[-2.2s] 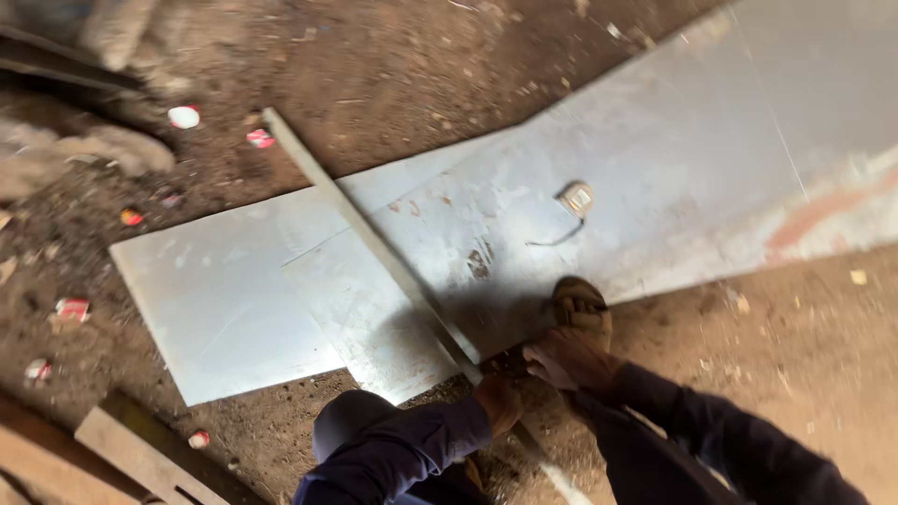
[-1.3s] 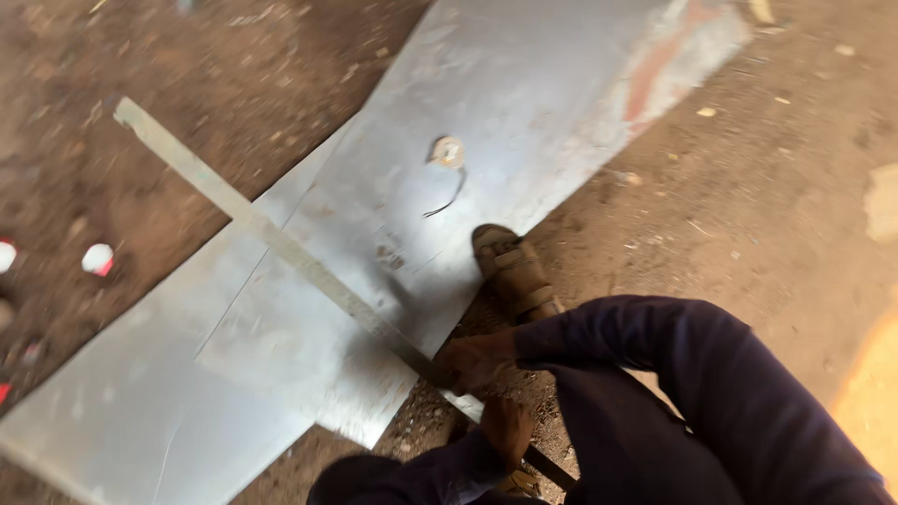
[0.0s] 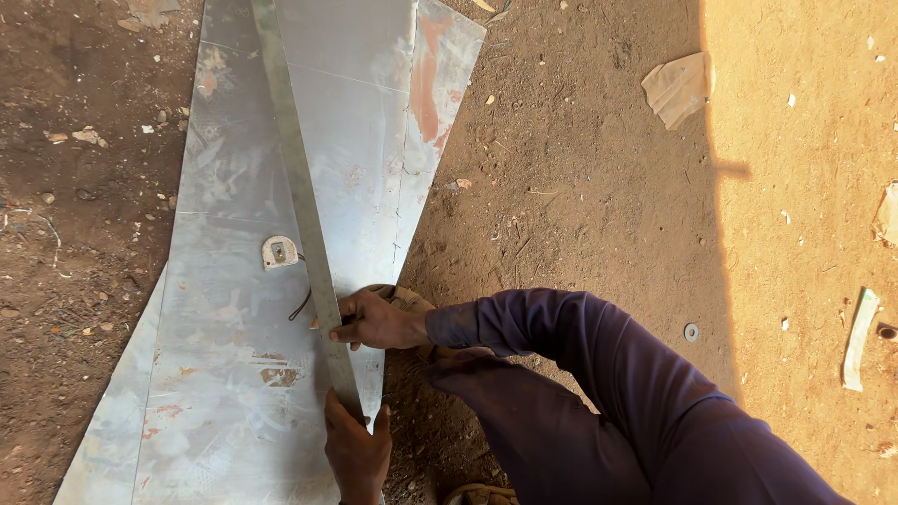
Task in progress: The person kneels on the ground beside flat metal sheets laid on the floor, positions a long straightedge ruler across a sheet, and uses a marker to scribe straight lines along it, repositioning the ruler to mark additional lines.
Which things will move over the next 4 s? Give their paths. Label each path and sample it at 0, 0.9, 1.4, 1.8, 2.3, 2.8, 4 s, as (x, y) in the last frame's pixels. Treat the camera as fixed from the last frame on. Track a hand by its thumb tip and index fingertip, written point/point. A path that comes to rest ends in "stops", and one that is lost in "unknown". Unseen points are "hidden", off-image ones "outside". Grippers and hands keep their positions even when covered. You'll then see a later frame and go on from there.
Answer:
long steel ruler: (314, 252) (299, 252) (305, 247) (310, 249) (313, 255) (302, 240) (297, 237)
small white chalk marker: (317, 324) (313, 326) (309, 300) stops
left hand: (386, 408)/(329, 390) (390, 407)/(338, 387) (397, 406)/(354, 384) (392, 404)/(353, 384) (401, 404)/(372, 386) (402, 402)/(381, 394) (405, 404)/(386, 400)
right hand: (332, 338)/(314, 328) (331, 342)/(312, 330) (326, 314)/(309, 302) stops

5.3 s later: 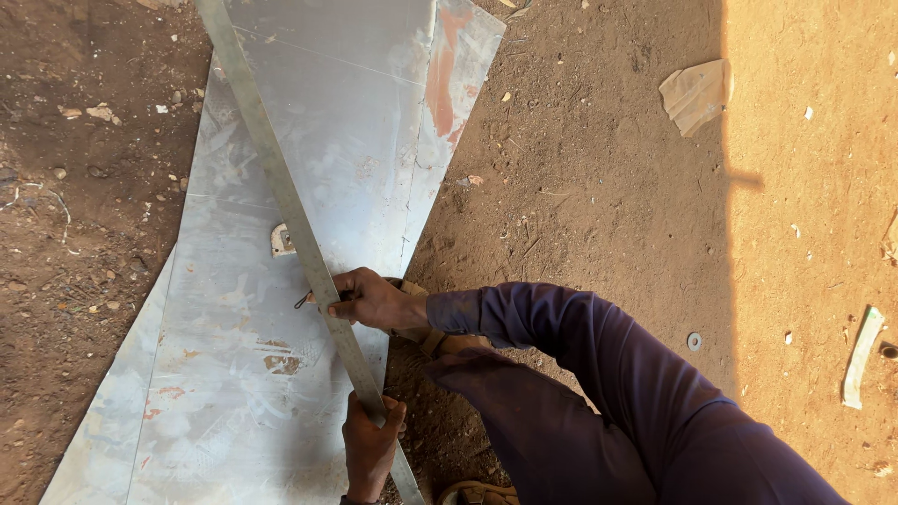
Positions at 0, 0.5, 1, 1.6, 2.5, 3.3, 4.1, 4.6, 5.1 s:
long steel ruler: (305, 238) (307, 240) (303, 237) (305, 238) (296, 242) (137, 346) (104, 353) (109, 355) (121, 362)
small white chalk marker: (312, 297) (310, 296) (309, 298) (309, 297) hidden (354, 340) (379, 340) stops
left hand: (402, 402)/(386, 401) (395, 401)/(382, 403) (393, 401)/(380, 403) (393, 401)/(380, 400) (371, 407)/(359, 409) (254, 435)/(232, 438) (215, 450)/(173, 458) (223, 453)/(161, 458) (230, 458)/(162, 463)
right hand: (328, 312)/(313, 299) (325, 310)/(311, 299) (323, 312)/(308, 299) (324, 313)/(307, 300) (319, 317)/(306, 301) (365, 357)/(351, 348) (384, 351)/(370, 345) (381, 347)/(368, 341) (379, 346)/(367, 339)

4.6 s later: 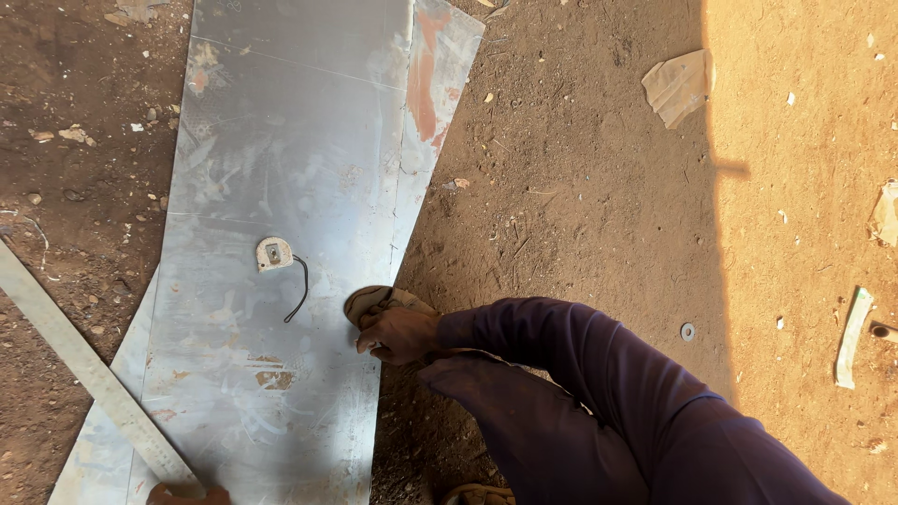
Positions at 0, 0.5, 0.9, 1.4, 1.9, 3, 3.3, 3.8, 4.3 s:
long steel ruler: (98, 379) (110, 385) (108, 385) (110, 385) (106, 382) (116, 389) (97, 360) (76, 395) (66, 472)
left hand: (220, 471)/(157, 479) (227, 476)/(158, 484) (226, 477)/(157, 487) (232, 474)/(158, 489) (231, 475)/(159, 490) (221, 472)/(164, 481) (208, 460)/(192, 473) (201, 463)/(175, 463) outside

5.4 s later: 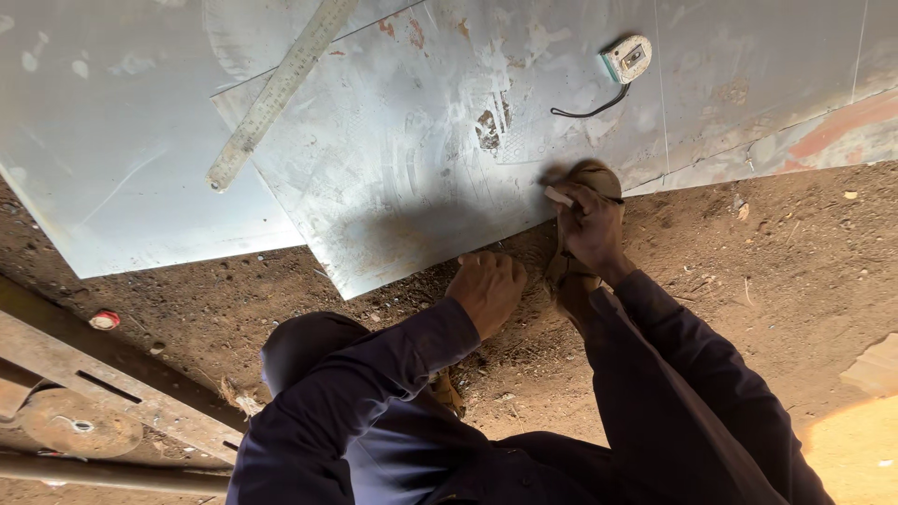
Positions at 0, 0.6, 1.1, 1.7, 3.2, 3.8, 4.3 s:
tape measure with wrist strap: (627, 58) (627, 58) (627, 58) (627, 58) (627, 58) (602, 80) (466, 234)
small white chalk marker: (558, 195) (559, 179) (555, 181) (548, 195) (591, 131) hidden hidden
left hand: (505, 293)/(507, 261) (484, 300)/(486, 268) (479, 301)/(482, 268) (485, 302)/(488, 270) (474, 299)/(481, 270) (453, 301)/(465, 260) (483, 255)/(476, 196)
right hand: (563, 205)/(561, 187) (561, 184)/(556, 176) (559, 185)/(557, 180) (555, 198)/(554, 193) (609, 139)/(592, 141) (596, 84)/(607, 48) (476, 226)/(481, 219)

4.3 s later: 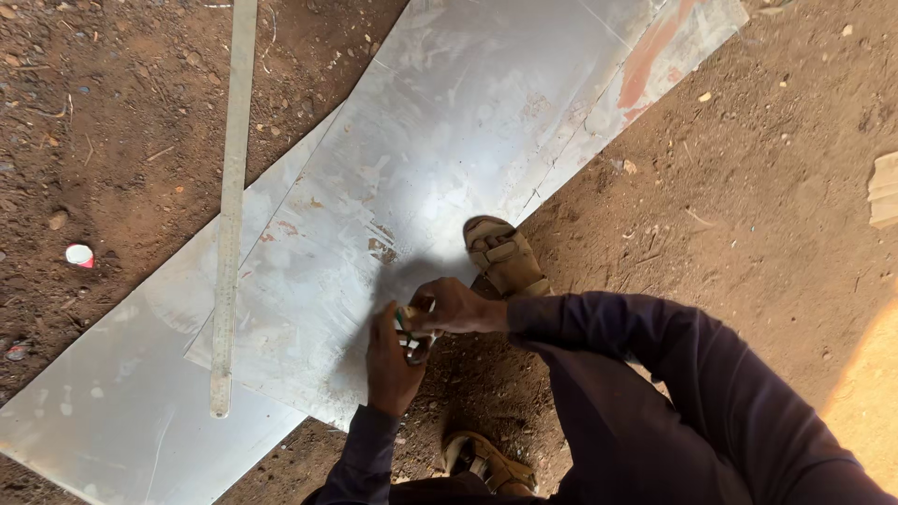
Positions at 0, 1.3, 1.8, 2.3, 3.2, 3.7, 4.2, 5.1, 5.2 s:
tape measure with wrist strap: (411, 331) (407, 333) (408, 336) (408, 335) (407, 336) (407, 338) (412, 336) (325, 339) (309, 341)
left hand: (430, 340)/(392, 302) (417, 338)/(403, 311) (420, 340)/(405, 313) (421, 341)/(405, 314) (418, 340)/(402, 316) (418, 338)/(399, 317) (425, 341)/(411, 315) (340, 347)/(328, 320) (321, 344)/(307, 322)
right hand: (410, 322)/(416, 312) (414, 334)/(424, 332) (414, 335)/(424, 332) (416, 337)/(423, 332) (417, 339)/(423, 334) (417, 322)/(417, 321) (422, 315)/(422, 314) (479, 274)/(474, 265) (479, 262)/(479, 263)

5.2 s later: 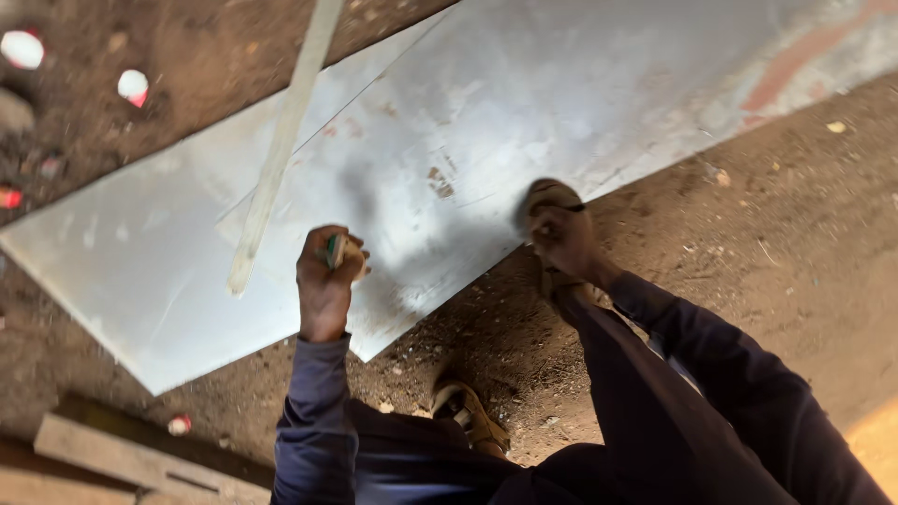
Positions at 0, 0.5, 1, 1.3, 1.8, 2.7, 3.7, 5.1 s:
tape measure with wrist strap: (342, 252) hidden hidden hidden hidden hidden hidden (323, 342)
left hand: (354, 259)/(346, 232) (430, 291)/(422, 274) (395, 266)/(377, 249) (338, 251)/(331, 232) (333, 179)/(313, 120) (263, 223)/(246, 216) (194, 277)/(171, 265) (335, 318)/(329, 321)
right hand: (532, 227)/(532, 228) (531, 212)/(534, 219) (529, 208)/(531, 218) (525, 207)/(531, 218) (524, 207)/(528, 218) (540, 227)/(540, 231) (555, 374)/(562, 380) (566, 262)/(569, 260)

